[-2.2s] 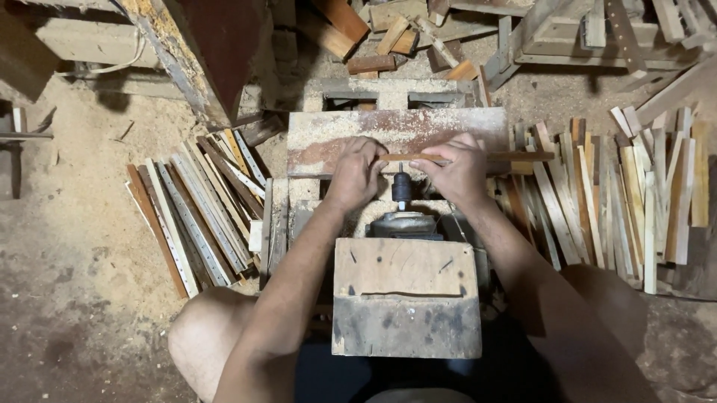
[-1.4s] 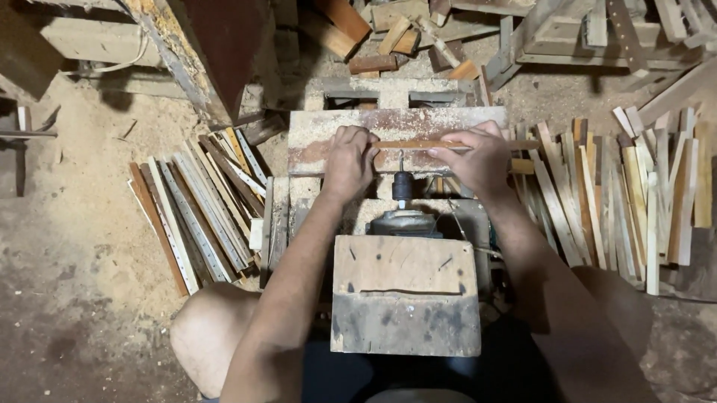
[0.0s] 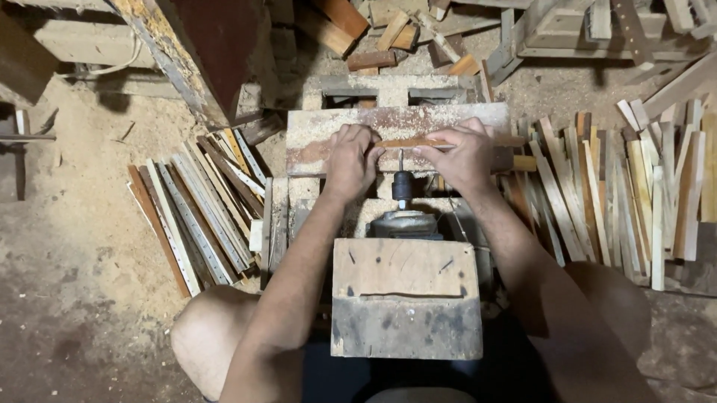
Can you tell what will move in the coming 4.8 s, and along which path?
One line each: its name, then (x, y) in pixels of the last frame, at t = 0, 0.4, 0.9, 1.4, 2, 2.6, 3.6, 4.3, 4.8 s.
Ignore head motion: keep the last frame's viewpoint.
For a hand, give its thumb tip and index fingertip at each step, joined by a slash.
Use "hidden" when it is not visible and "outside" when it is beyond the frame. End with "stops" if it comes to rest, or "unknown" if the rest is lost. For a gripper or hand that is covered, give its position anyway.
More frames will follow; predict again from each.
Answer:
thin orange-brown wooden strip: (435, 142) (431, 146) (424, 141) (419, 143) (413, 148) (406, 141) (405, 147) (395, 141) (388, 145)
right hand: (420, 149)/(430, 139) (421, 153)/(430, 143) (432, 149)/(445, 132) (432, 151)/(444, 139) (432, 156)/(443, 145) (434, 150)/(446, 136) (438, 154)/(447, 142) (433, 148)/(439, 134) (431, 152)/(437, 141)

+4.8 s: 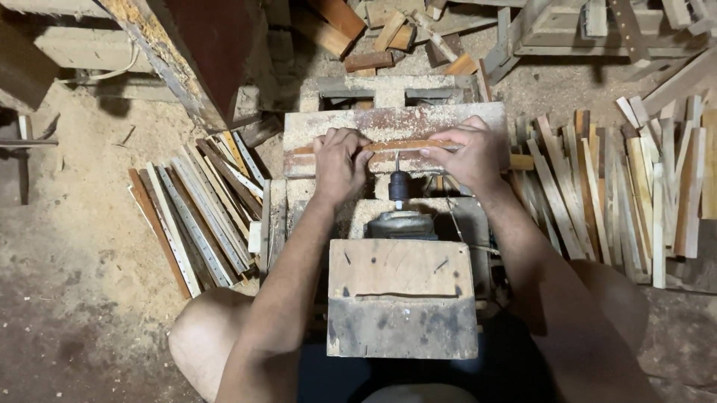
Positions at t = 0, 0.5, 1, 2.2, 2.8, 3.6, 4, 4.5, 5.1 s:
thin orange-brown wooden strip: (385, 146) (385, 150) (379, 144) (373, 154) (362, 144) (359, 150) (357, 157) (345, 147) (341, 150)
right hand: (428, 152)/(434, 141) (430, 153)/(434, 145) (426, 150)/(436, 133) (429, 157)/(433, 148) (419, 149)/(423, 136) (418, 152)/(420, 140) (419, 159)/(420, 148) (417, 148)/(416, 135) (418, 152)/(416, 141)

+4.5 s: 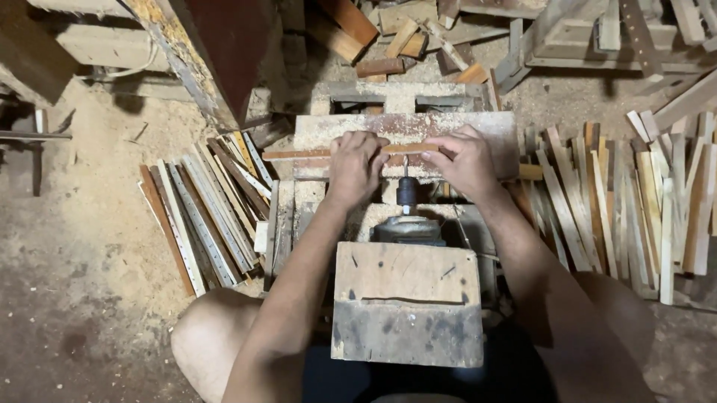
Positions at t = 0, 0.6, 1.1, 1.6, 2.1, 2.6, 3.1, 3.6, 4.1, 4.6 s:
thin orange-brown wooden strip: (355, 151) (351, 154) (350, 160) (339, 150) (337, 154) (337, 149) (316, 184) (185, 222) (201, 213) hidden
left hand: (385, 159)/(386, 148) (382, 159)/(380, 154) (384, 167)/(380, 162) (386, 153)/(386, 147) (386, 159)/(384, 153) (386, 149)/(382, 137) (297, 205)/(300, 203) (204, 234)/(200, 226) (204, 221)/(195, 210) (273, 182)/(268, 162)
right hand: (427, 155)/(426, 142) (427, 158)/(426, 148) (428, 165)/(427, 154) (421, 153)/(420, 140) (422, 158)/(420, 146) (419, 148)/(417, 135) (404, 139)/(405, 130) (173, 259)/(202, 246) (177, 228)/(200, 212) (327, 154)/(316, 145)

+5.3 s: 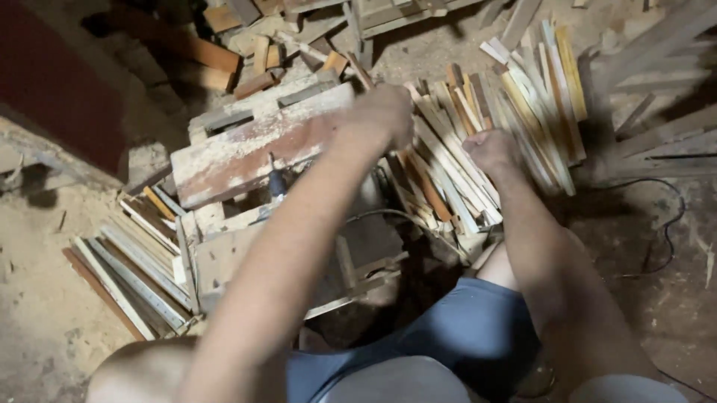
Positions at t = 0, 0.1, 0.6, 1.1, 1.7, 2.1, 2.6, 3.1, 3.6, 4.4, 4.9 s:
thin pale tan wooden strip: hidden hidden hidden (473, 157) (486, 96) (436, 86) (340, 85) (320, 129) (329, 128) stops
left hand: (407, 140)/(397, 133) (430, 153)/(425, 149) (470, 184)/(455, 171) (484, 182)/(475, 176) (467, 145)/(460, 148) (363, 112)/(360, 113) (271, 153)/(270, 145) (250, 163)/(241, 153) (266, 159)/(264, 155) stops
right hand: (465, 145)/(466, 139) (459, 157)/(463, 151) (470, 148)/(469, 147) (491, 159)/(494, 155) (483, 108)/(479, 110) (429, 86)/(429, 94) (336, 88)/(335, 76) (318, 137)/(305, 129) (302, 146)/(299, 132) (294, 146)/(297, 134) (305, 146)/(307, 136)

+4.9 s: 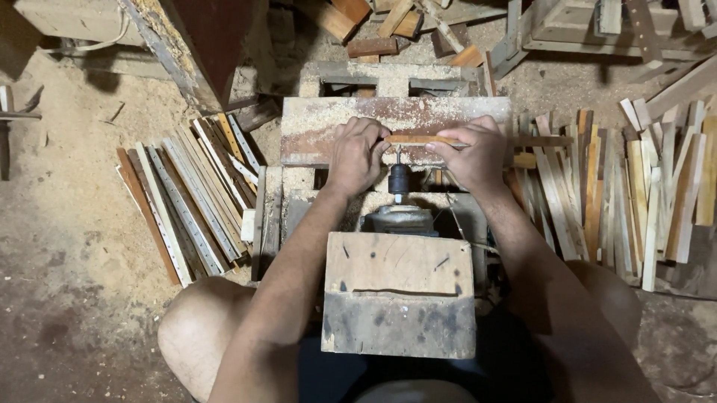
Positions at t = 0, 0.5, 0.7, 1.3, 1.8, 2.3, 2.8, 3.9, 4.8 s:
thin pale tan wooden strip: (477, 140) (477, 143) (477, 146) (466, 135) (464, 139) (460, 138) (446, 136) (434, 135) (427, 143)
left hand: (388, 145)/(384, 142) (387, 147)/(384, 145) (387, 152)/(384, 149) (381, 144)/(382, 138) (383, 146)/(383, 142) (382, 143)/(379, 142) (368, 144)/(367, 138) (376, 142)/(373, 136) (376, 149)/(371, 145)
right hand: (430, 145)/(439, 135) (429, 149)/(438, 138) (431, 153)/(439, 140) (414, 141)/(425, 129) (418, 144)/(426, 135) (415, 145)/(424, 134) (431, 143)/(443, 131) (419, 139)/(429, 130) (415, 146)/(428, 136)

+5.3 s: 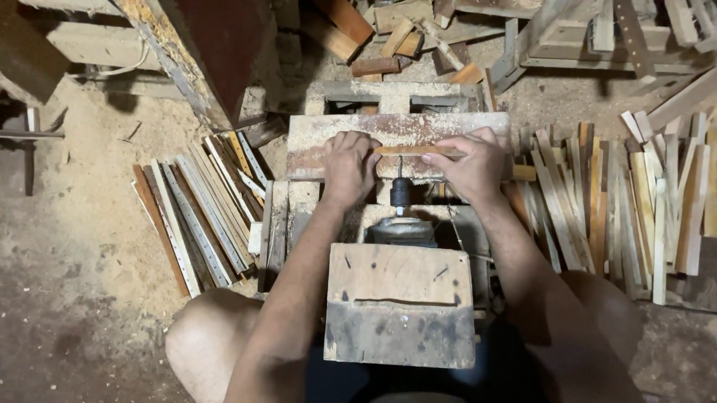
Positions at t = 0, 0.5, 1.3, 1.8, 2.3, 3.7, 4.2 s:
thin pale tan wooden strip: (421, 150) (419, 155) (405, 152) (407, 153) (405, 160) (389, 148) (381, 152)
left hand: (377, 158)/(376, 152) (377, 163)/(375, 158) (377, 160)/(376, 155) (379, 162)/(377, 158) (379, 165)/(378, 166) (376, 157)/(373, 153) (383, 160)/(380, 154)

